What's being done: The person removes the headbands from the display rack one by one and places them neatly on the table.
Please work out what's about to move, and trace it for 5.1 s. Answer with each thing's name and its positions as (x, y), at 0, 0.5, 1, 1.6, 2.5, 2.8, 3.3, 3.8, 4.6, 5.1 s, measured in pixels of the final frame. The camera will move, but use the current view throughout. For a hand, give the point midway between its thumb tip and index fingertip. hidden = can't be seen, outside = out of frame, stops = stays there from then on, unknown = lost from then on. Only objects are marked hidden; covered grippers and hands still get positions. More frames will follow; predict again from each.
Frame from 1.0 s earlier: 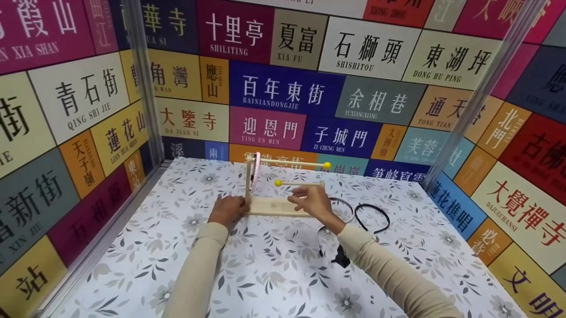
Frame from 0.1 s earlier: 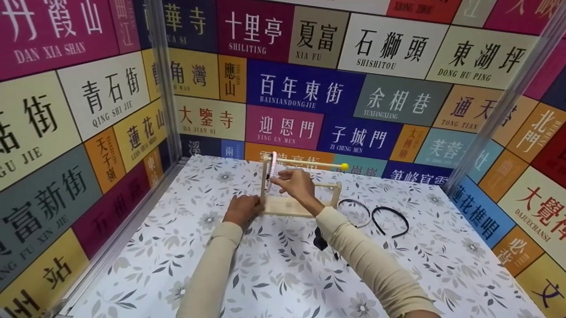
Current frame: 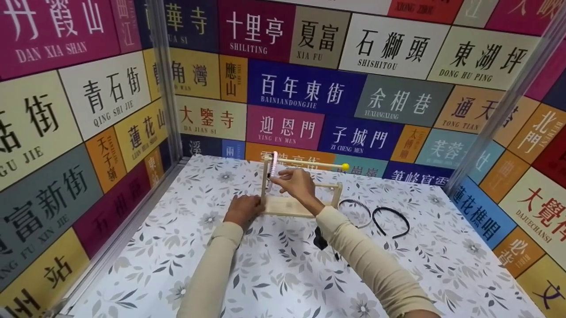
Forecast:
pale pink toothed headband: (273, 166) (273, 165) (276, 164) (282, 156) (306, 154) (315, 155) (326, 158) (336, 160) (353, 158) (370, 164)
right hand: (280, 173) (278, 173) (284, 172) (296, 167) (322, 166) (332, 166) (343, 168) (354, 169) (371, 170) (391, 176)

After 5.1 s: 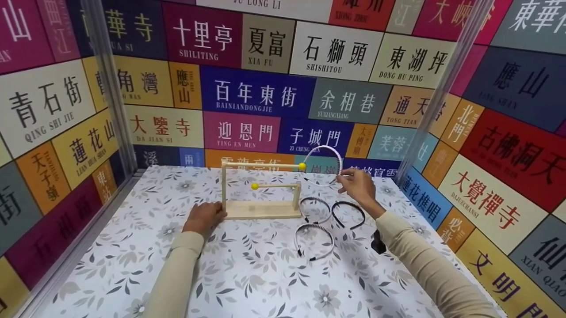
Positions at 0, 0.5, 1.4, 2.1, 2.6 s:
pale pink toothed headband: (324, 162) (336, 179) (362, 237) (357, 247) (355, 247)
right hand: (342, 171) (360, 186) (386, 229) (380, 237) (379, 236)

